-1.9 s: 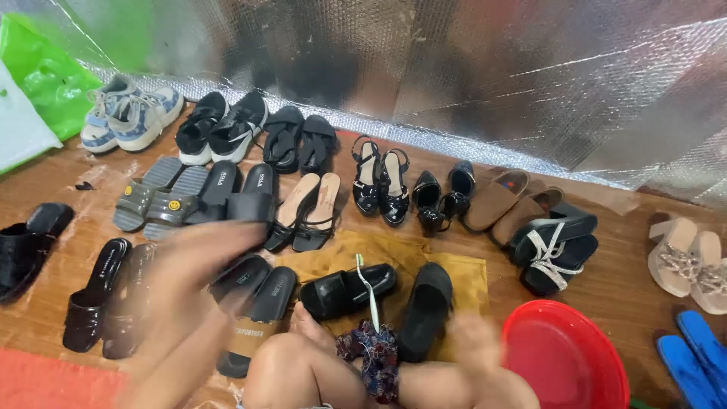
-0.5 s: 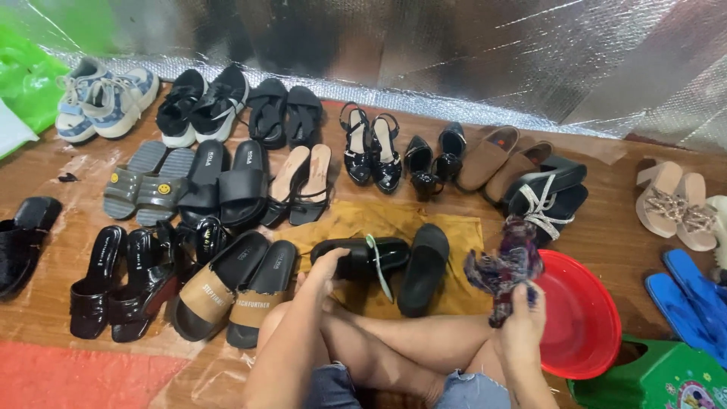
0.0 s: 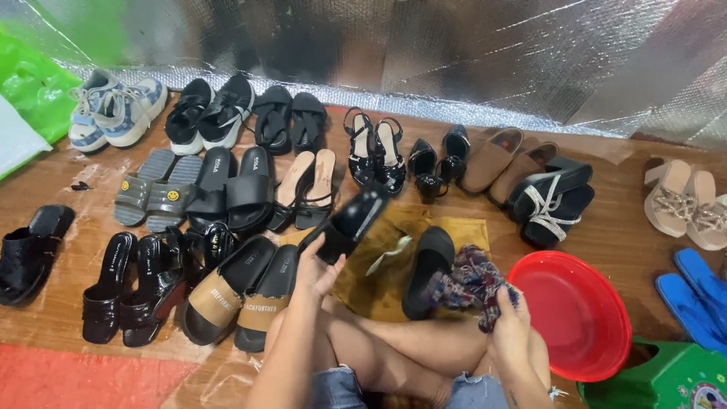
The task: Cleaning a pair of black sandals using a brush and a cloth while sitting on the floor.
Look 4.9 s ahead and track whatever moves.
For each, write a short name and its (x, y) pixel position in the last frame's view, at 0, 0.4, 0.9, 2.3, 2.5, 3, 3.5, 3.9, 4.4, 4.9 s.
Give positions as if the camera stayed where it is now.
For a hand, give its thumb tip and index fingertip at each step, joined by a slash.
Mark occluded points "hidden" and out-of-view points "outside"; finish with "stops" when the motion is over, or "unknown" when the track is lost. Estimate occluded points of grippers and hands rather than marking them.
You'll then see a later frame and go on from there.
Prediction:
black platform slide sandal: (346, 225) (349, 235) (341, 243) (320, 254) (323, 246) (346, 226) (336, 218) (340, 205) (346, 220) (340, 230)
purple patterned cloth: (471, 284) (405, 199) (365, 193) (348, 193) (346, 196) (385, 169) (360, 205) (442, 180) (355, 211) (355, 211)
left hand: (323, 238)/(332, 233) (368, 261)/(367, 263) (369, 266)/(367, 265) (368, 261)/(368, 258) (362, 262)/(361, 259) (359, 255)/(362, 250) (333, 243)/(343, 235) (318, 229)/(327, 235) (330, 235)/(343, 236) (343, 241)/(347, 242)
right hand: (504, 291)/(496, 283) (379, 249)/(383, 244) (355, 208)/(367, 192) (335, 262)/(328, 229) (338, 266)/(330, 229) (399, 197)/(399, 175) (375, 260)/(363, 233) (457, 188)/(467, 195) (354, 244)/(344, 227) (360, 238)/(360, 228)

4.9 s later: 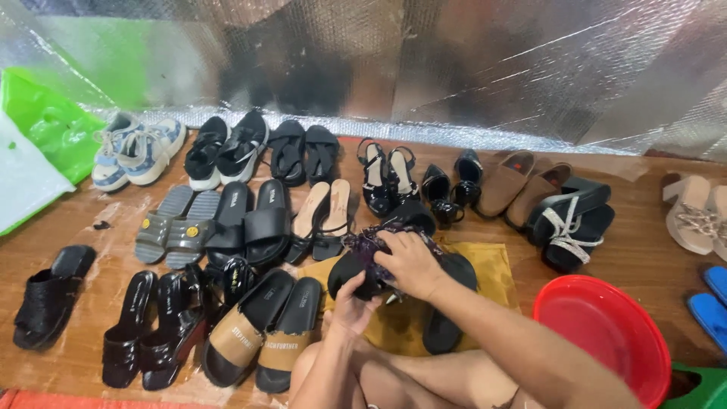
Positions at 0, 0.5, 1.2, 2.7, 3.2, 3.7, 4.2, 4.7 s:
black platform slide sandal: (363, 264) (370, 260) (383, 243) (368, 246) (348, 268) (357, 268) (366, 258) (375, 254)
purple patterned cloth: (384, 248) (399, 233) (366, 271) (443, 240) (407, 231) (408, 245) (397, 267) (410, 276)
left hand: (361, 272)/(365, 273) (362, 278)/(371, 268) (346, 281)/(354, 278) (338, 275)/(349, 266) (341, 275)/(352, 269) (350, 273)/(366, 266) (348, 277)/(359, 268) (354, 280)/(364, 275)
right hand: (379, 268)/(378, 258) (408, 244)/(403, 225) (361, 304)/(371, 276) (439, 249)/(444, 239) (366, 285)/(369, 257) (409, 281)/(385, 259) (393, 302)/(377, 284) (395, 313)/(382, 291)

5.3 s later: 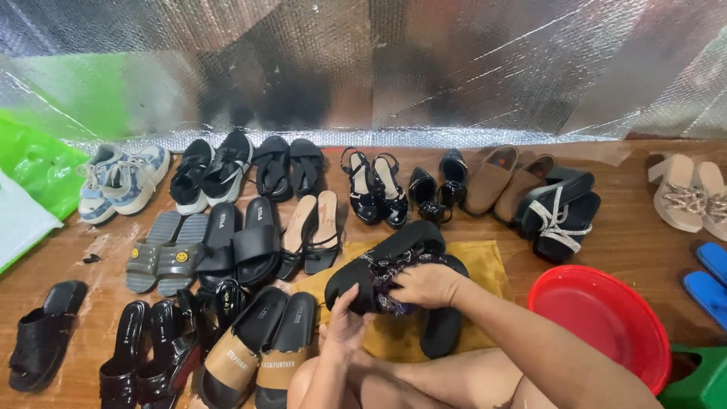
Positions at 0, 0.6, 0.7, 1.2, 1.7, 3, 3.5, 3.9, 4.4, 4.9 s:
black platform slide sandal: (373, 266) (373, 284) (379, 292) (382, 299) (401, 302) (395, 309) (374, 305) (378, 302) (343, 281) (328, 265)
purple patterned cloth: (400, 281) (470, 223) (419, 239) (397, 272) (441, 264) (436, 318) (410, 332) (413, 333) (392, 274) (358, 286)
left hand: (356, 289)/(366, 281) (373, 296)/(369, 304) (383, 304)/(376, 311) (408, 334)/(392, 332) (410, 330)/(392, 321) (387, 340)/(379, 303) (374, 345)/(378, 318) (382, 353)/(393, 322) (327, 289)/(352, 284) (311, 283)/(336, 265)
right hand: (404, 293)/(398, 292) (458, 232)/(472, 228) (412, 256)/(424, 244) (389, 275)/(396, 277) (420, 278)/(434, 259) (414, 281)/(432, 281) (397, 326)/(386, 282) (411, 319)/(405, 302) (397, 303)/(370, 275) (363, 299)/(350, 266)

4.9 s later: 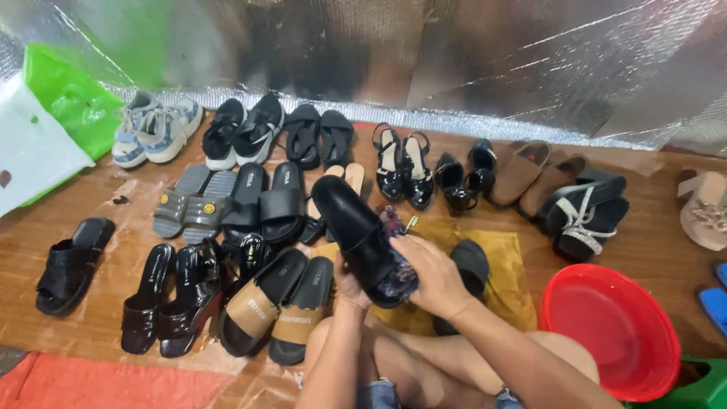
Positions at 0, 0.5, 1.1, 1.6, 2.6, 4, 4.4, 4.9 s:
black platform slide sandal: (358, 239) (362, 246) (357, 239) (348, 243) (353, 240) (384, 265) (381, 273) (404, 281)
purple patterned cloth: (396, 256) (405, 263) (400, 306) (400, 280) (383, 307) (443, 217) (405, 258) (433, 257)
left hand: (340, 253)/(365, 240) (352, 267)/(371, 254) (352, 260)/(368, 249) (337, 256)/(354, 243) (342, 258)/(357, 244) (344, 285)/(358, 278) (364, 294)/(379, 279) (381, 291)/(398, 290)
right hand: (399, 269)/(392, 236) (402, 268)/(399, 255) (395, 325)/(390, 301) (386, 294)/(391, 263) (376, 321)/(372, 294) (473, 157)/(503, 151) (402, 280)/(405, 245) (441, 238)/(433, 221)

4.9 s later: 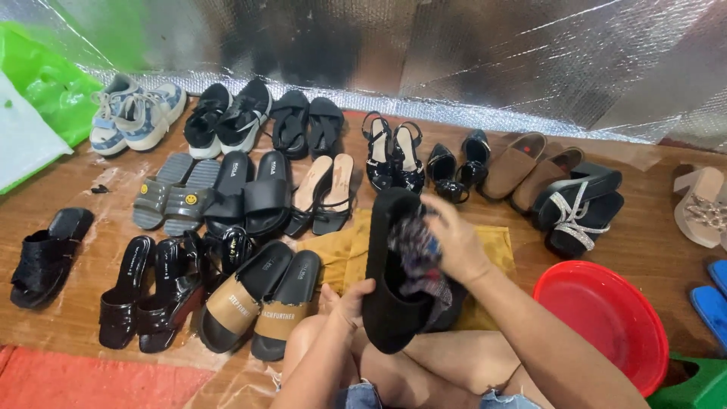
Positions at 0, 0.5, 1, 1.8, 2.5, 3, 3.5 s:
black platform slide sandal: (392, 273) (377, 257) (388, 260) (390, 299) (392, 286) (380, 278) (381, 285)
purple patterned cloth: (418, 252) (395, 240) (415, 254) (399, 235) (427, 218) (417, 274) (407, 239)
left hand: (368, 283)/(385, 282) (359, 272)/(379, 264) (352, 280)/(358, 270) (354, 278)/(364, 271) (364, 284)/(344, 281) (355, 282)/(359, 267) (360, 293)/(356, 286)
right hand: (427, 232)/(419, 214) (389, 266)/(400, 244) (421, 260)/(422, 224) (413, 233)/(395, 188) (419, 237)/(420, 215) (427, 262)/(428, 245) (415, 233)/(420, 217)

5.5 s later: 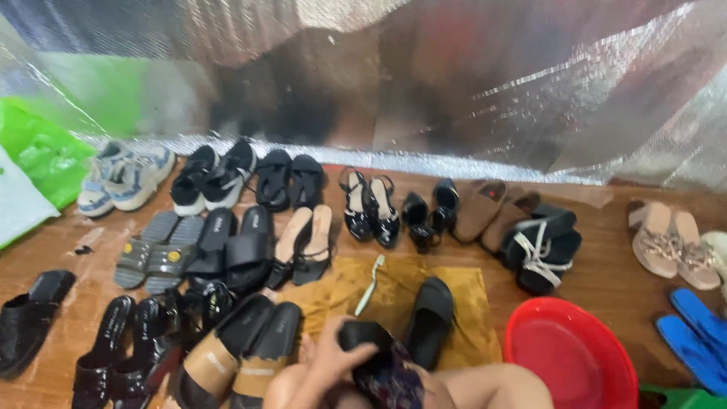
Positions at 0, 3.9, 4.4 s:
black platform slide sandal: (367, 347) (363, 330) (328, 320)
purple patterned cloth: (394, 381) (583, 379) (349, 311)
left hand: (370, 351)/(350, 324) (355, 328)/(325, 311) (338, 335)/(319, 324)
right hand: outside/(470, 380) (567, 391)/(565, 367) (339, 318)/(334, 297)

